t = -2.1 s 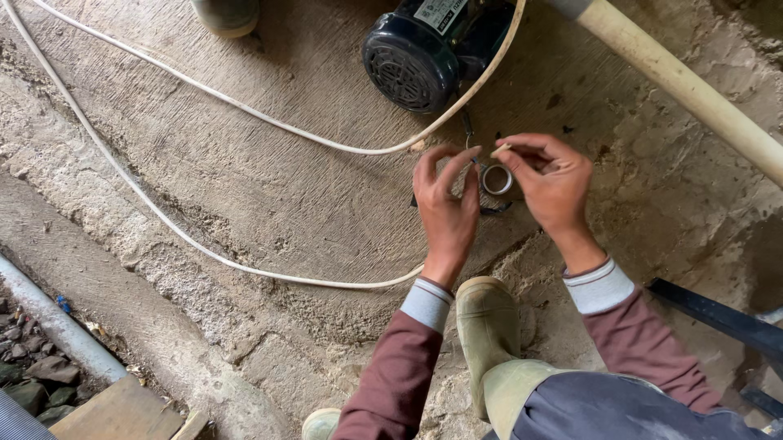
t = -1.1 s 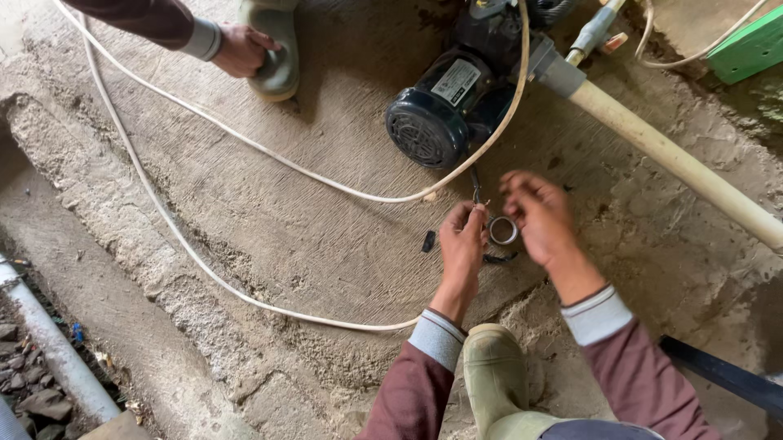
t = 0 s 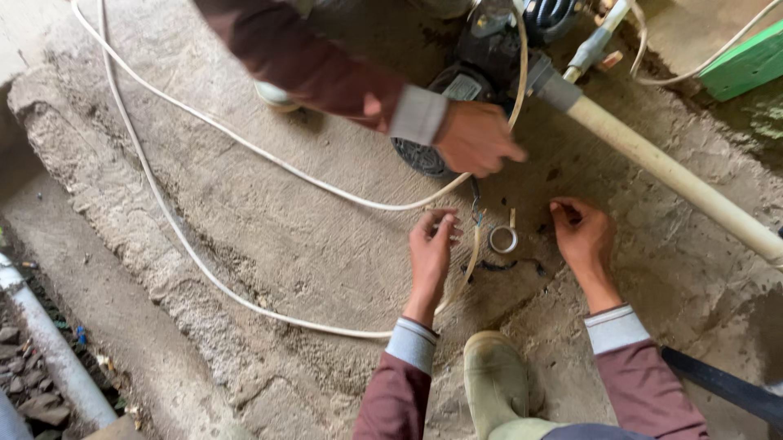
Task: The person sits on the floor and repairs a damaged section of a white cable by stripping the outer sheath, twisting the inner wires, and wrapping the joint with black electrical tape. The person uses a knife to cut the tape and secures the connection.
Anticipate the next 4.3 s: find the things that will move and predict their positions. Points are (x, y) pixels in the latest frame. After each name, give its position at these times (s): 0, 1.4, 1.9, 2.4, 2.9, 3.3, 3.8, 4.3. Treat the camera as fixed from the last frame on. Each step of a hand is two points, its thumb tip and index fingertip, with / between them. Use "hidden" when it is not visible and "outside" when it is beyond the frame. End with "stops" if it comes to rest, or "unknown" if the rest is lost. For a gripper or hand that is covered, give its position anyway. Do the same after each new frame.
roll of black electrical tape: (503, 240) (511, 192) (502, 214) (464, 196) (469, 196) (468, 193) (480, 181) (492, 180)
long white electrical cable: (382, 335) (382, 335) (382, 335) (373, 336) (381, 330) (376, 329) (379, 326) (381, 317)
left hand: (451, 217)/(457, 211) (422, 190)/(426, 186) (453, 216)/(447, 199) (457, 209)/(454, 190) (461, 200)/(457, 196) (460, 203)/(452, 192) (467, 192)/(462, 183) (472, 185)/(466, 182)
right hand: (554, 204)/(557, 199) (507, 214)/(514, 200) (495, 222)/(494, 222) (463, 213)/(457, 208) (467, 214)/(462, 208) (466, 206)/(460, 205) (473, 199)/(473, 196) (482, 186)/(490, 170)

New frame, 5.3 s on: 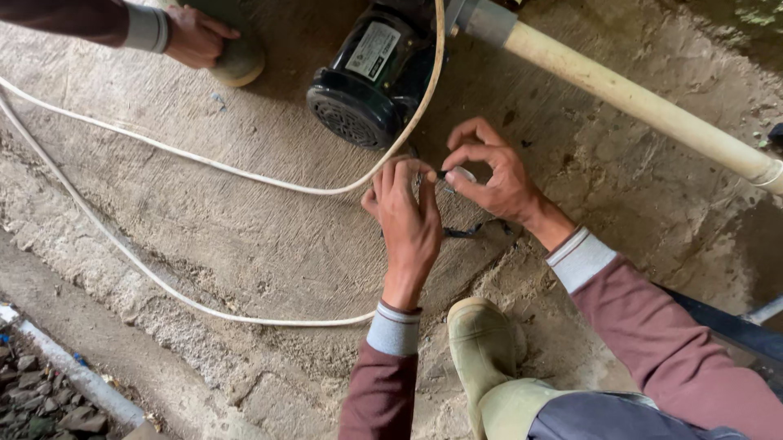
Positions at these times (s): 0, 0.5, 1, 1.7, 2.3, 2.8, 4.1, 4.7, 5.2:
roll of black electrical tape: (460, 178) (451, 181) (432, 190) (436, 195) (441, 195) (451, 195) (442, 179) (425, 165) (418, 160)
long white electrical cable: (363, 318) (350, 318) (360, 317) (364, 316) (367, 315) (375, 311) (392, 302) stops
left hand: (430, 178)/(428, 173) (418, 189)/(410, 175) (423, 197)/(411, 171) (424, 192)/(419, 179) (420, 183)/(416, 180) (430, 180)/(419, 173) (423, 187)/(417, 181) (423, 183)/(422, 180) (413, 178)/(389, 176)
right hand: (451, 179)/(450, 173) (445, 176)/(442, 177) (429, 181)/(422, 177) (430, 184)/(422, 183) (434, 184)/(425, 181) (443, 183)/(434, 178) (440, 202)/(451, 193) (436, 182)/(433, 173) (420, 173)/(432, 170)

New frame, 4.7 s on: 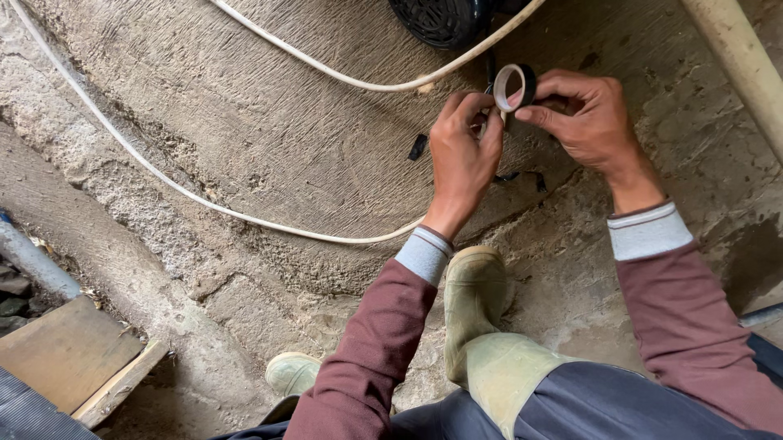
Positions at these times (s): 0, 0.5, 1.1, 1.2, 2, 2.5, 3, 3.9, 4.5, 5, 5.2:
roll of black electrical tape: (514, 88) (507, 77) (502, 80) (500, 81) (497, 81) (510, 90) (514, 102) (528, 137) (525, 141) (517, 140) (516, 139)
long white electrical cable: (395, 233) (396, 233) (378, 242) (375, 242) (372, 245) (371, 243) (394, 241) (390, 245) (370, 250) (378, 245) (382, 241)
left hand: (494, 110)/(492, 105) (487, 99)/(453, 86) (489, 110)/(462, 91) (489, 107)/(462, 91) (485, 117)/(459, 100) (489, 117)/(466, 102) (502, 117)/(497, 105) (499, 117)/(496, 111) (499, 119)/(493, 110) (491, 118)/(488, 97) (495, 114)/(484, 97)
right hand: (519, 116)/(519, 102) (505, 97)/(517, 98) (507, 100)/(510, 89) (503, 107)/(509, 96) (504, 110)/(508, 99) (510, 115)/(512, 112) (517, 118)/(510, 119) (510, 128)/(525, 129) (508, 129)/(511, 120) (500, 136)/(510, 125) (498, 138)/(515, 119)

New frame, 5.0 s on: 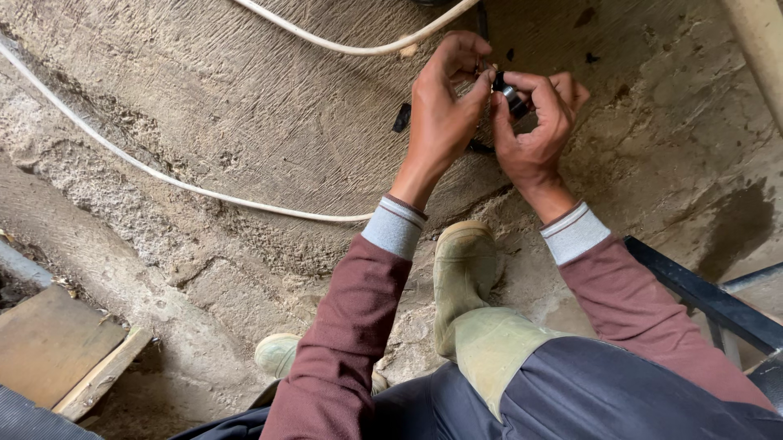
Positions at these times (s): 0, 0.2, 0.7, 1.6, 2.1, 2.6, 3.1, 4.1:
roll of black electrical tape: (514, 100) (513, 100) (503, 104) (510, 102) (500, 84) (518, 80) (508, 31) (518, 18)
long white electrical cable: (362, 218) (366, 212) (371, 210) (375, 210) (382, 207) (382, 206) (398, 197) (399, 198)
left hand: (487, 75)/(484, 50) (491, 69)/(479, 49) (496, 65)/(476, 46) (499, 58)/(479, 28) (491, 55)/(474, 29) (492, 74)/(470, 23) (498, 59)/(469, 28) (502, 55)/(473, 34)
right hand: (495, 95)/(507, 83) (493, 98)/(513, 76) (484, 111)/(509, 91) (525, 91)/(499, 82) (502, 85)/(489, 85) (523, 56)/(497, 59) (494, 27)/(499, 15) (516, 31)/(514, 18)

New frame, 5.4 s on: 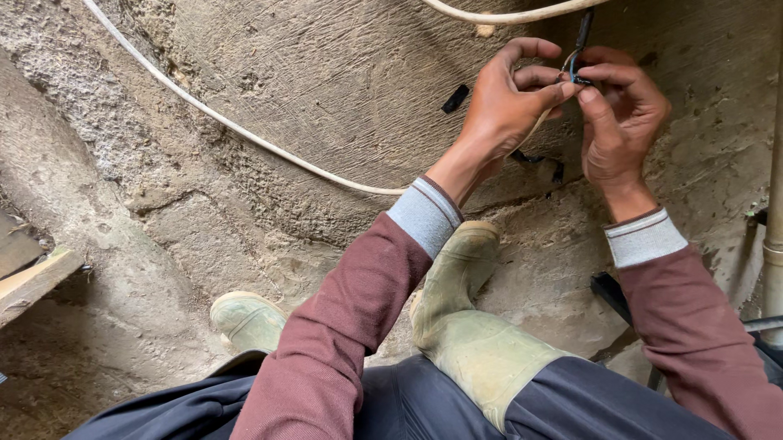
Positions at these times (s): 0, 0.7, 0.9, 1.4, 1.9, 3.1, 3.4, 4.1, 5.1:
roll of black electrical tape: hidden hidden (577, 115) (584, 115) (596, 126) (562, 197) (612, 180) (629, 132) (627, 101)
long white electrical cable: (396, 192) (416, 190) (418, 196) (393, 197) (380, 195) (390, 204) (385, 211) (505, 199) (512, 183)
left hand: (571, 87)/(554, 52) (552, 90)/(565, 48) (559, 113)/(571, 83) (582, 95)/(587, 86) (592, 89)/(593, 89) (616, 93)/(612, 86) (608, 99)/(610, 89) (601, 99)/(608, 91) (594, 95)/(608, 71)
right hand: (584, 91)/(589, 75) (563, 98)/(562, 84) (568, 110)/(572, 93) (586, 111)/(580, 99) (600, 116)/(584, 103) (567, 177)/(557, 182) (635, 168)/(605, 169) (607, 105)/(614, 98) (608, 73)/(593, 88)

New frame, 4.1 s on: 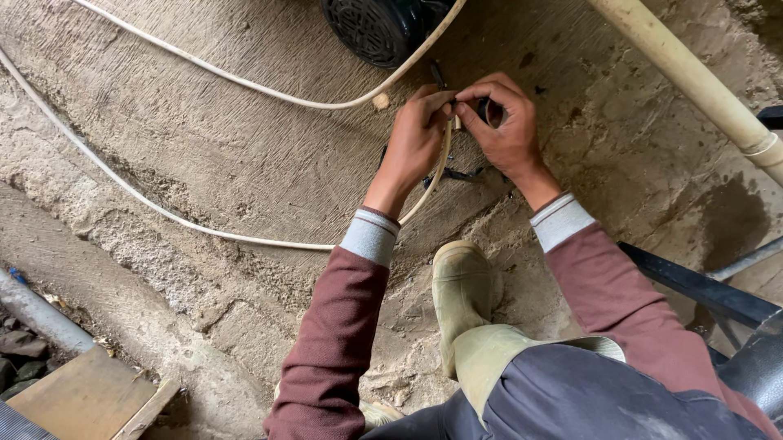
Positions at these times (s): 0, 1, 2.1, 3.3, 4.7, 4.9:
roll of black electrical tape: (488, 111) (477, 94) (492, 95) (490, 113) (468, 105) (470, 111)
long white electrical cable: (421, 203) (422, 190) (420, 181) (348, 247) (410, 196) (409, 201)
left hand: (449, 105)/(457, 97) (448, 105)/(451, 86) (437, 102)/(442, 87) (464, 135)/(461, 108) (423, 99)/(422, 102) (424, 108)/(423, 109)
right hand: (458, 106)/(461, 99) (450, 87)/(450, 101) (450, 92)/(460, 92) (452, 143)/(466, 41) (445, 111)/(444, 106) (451, 123)/(444, 117)

